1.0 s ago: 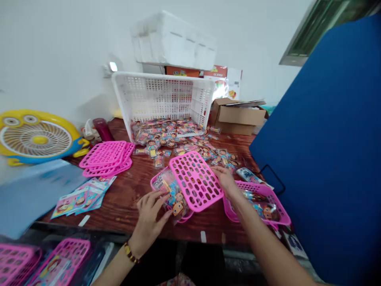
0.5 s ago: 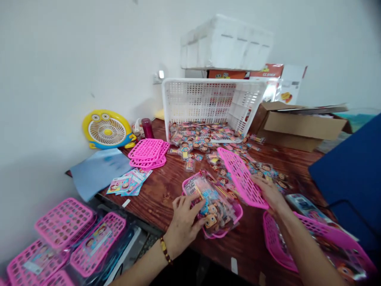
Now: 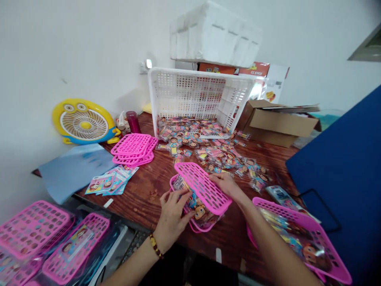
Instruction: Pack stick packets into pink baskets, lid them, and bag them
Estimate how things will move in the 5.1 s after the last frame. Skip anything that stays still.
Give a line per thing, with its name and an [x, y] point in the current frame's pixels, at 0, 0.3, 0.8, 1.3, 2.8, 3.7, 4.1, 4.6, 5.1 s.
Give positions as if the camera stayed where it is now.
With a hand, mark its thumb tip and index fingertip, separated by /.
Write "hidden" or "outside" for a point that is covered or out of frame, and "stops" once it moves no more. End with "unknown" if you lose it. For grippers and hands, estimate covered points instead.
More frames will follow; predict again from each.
pink perforated basket lid: [202, 188] [200, 187] [200, 193] [196, 196] [193, 194] [193, 196] [194, 196] [196, 199] [195, 199]
left hand: [193, 210]/[192, 193] [194, 211]/[192, 192] [196, 211]/[195, 200] [183, 205]/[186, 197] [191, 212]/[187, 199] [174, 178]/[176, 174] [176, 181]/[174, 173] [178, 177]/[179, 172] [181, 173]/[188, 167]
right hand: [208, 175]/[210, 184] [208, 179]/[202, 174] [200, 190]/[199, 176] [197, 193]/[197, 177] [192, 203]/[199, 176] stops

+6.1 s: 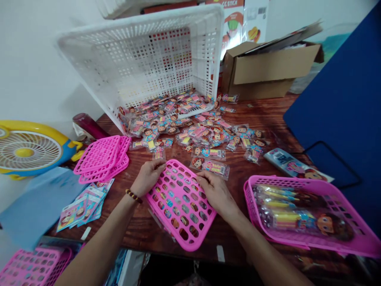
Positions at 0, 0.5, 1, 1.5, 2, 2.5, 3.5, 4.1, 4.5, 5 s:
pink perforated basket lid: [181, 203] [182, 208] [183, 210] [179, 208] [181, 211] [179, 200] stops
small pink basket: [180, 205] [181, 209] [182, 212] [179, 213] [181, 216] [180, 209] stops
bunch of cartoon stick packets: [178, 207] [177, 212] [180, 214] [179, 217] [181, 221] [180, 213] [180, 215] [181, 215] [181, 214] [180, 208]
left hand: [168, 165]/[170, 165] [167, 166]/[172, 162] [172, 174]/[185, 167] [175, 187]/[175, 173] [177, 203]/[183, 184] [177, 197]/[177, 179] [184, 208]/[176, 179] stops
right hand: [198, 177]/[194, 181] [199, 181]/[195, 184] [200, 182]/[194, 183] [198, 186]/[191, 183] [201, 193]/[192, 181] [214, 235]/[205, 225] [185, 275]/[173, 246] [176, 269]/[166, 239] [169, 270]/[154, 240] [166, 261]/[153, 231]

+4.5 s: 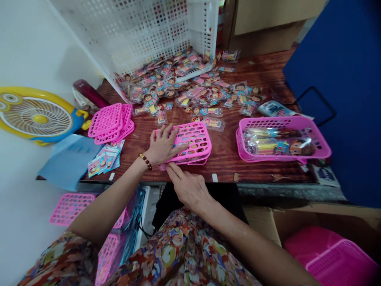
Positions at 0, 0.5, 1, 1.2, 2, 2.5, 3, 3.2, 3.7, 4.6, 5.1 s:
right hand: [178, 180]/[166, 165] [176, 178]/[164, 161] [175, 181]/[166, 165] [174, 176]/[166, 161] [171, 182]/[159, 168] [168, 181]/[158, 162] [184, 175]/[178, 161] [186, 173]/[179, 160] [200, 170]/[188, 161] [207, 140]/[202, 136] [205, 135]/[200, 129]

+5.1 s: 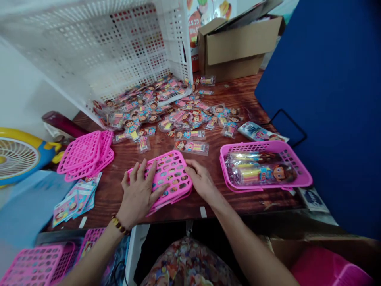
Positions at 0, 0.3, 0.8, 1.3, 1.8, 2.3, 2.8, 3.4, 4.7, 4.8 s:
pink perforated basket lid: [162, 179] [157, 179] [157, 182] [154, 184] [154, 183] [155, 182] [154, 183] [154, 183] [152, 172] [153, 171]
small pink basket: [163, 184] [158, 184] [158, 188] [156, 190] [155, 189] [156, 188] [156, 189] [155, 188] [153, 175] [154, 175]
bunch of cartoon stick packets: [163, 181] [158, 182] [157, 185] [155, 187] [154, 186] [156, 185] [155, 186] [155, 186] [153, 174] [153, 173]
left hand: [166, 183]/[156, 162] [166, 181]/[155, 163] [154, 208]/[155, 179] [152, 217]/[148, 191] [143, 214]/[147, 197] [144, 214]/[151, 198] [143, 217]/[151, 199] [151, 218]/[149, 200] [154, 191]/[150, 179] [155, 191]/[151, 178]
right hand: [186, 167]/[181, 159] [181, 175]/[170, 176] [174, 194]/[168, 189] [173, 193]/[169, 190] [174, 192]/[170, 190] [174, 190]/[174, 186] [172, 194]/[170, 191] [175, 200]/[170, 193] [174, 184]/[165, 184] [173, 185]/[164, 185]

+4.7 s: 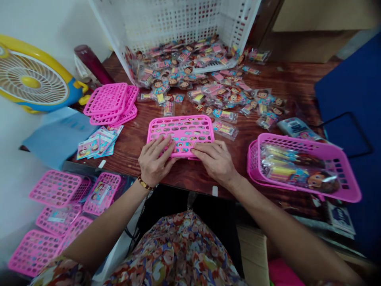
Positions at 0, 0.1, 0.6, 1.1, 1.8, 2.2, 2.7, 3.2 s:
pink perforated basket lid: [180, 137] [181, 136] [181, 133] [181, 124] [180, 123] [172, 138] [174, 141] [177, 146]
small pink basket: [180, 141] [181, 140] [181, 137] [181, 132] [180, 128] [173, 142] [176, 142] [181, 146]
bunch of cartoon stick packets: [180, 139] [181, 139] [181, 135] [181, 128] [180, 126] [173, 140] [175, 141] [178, 146]
left hand: [176, 157]/[177, 143] [176, 157]/[178, 143] [177, 153]/[179, 140] [177, 131]/[172, 130] [184, 130]/[187, 115] [180, 144]/[185, 123] [176, 146]/[187, 127] [174, 144]/[179, 123]
right hand: [200, 155]/[191, 153] [199, 156]/[191, 153] [199, 152]/[189, 147] [197, 144]/[188, 142] [195, 145]/[185, 138] [162, 171]/[158, 168] [191, 145]/[189, 130] [189, 147]/[193, 134]

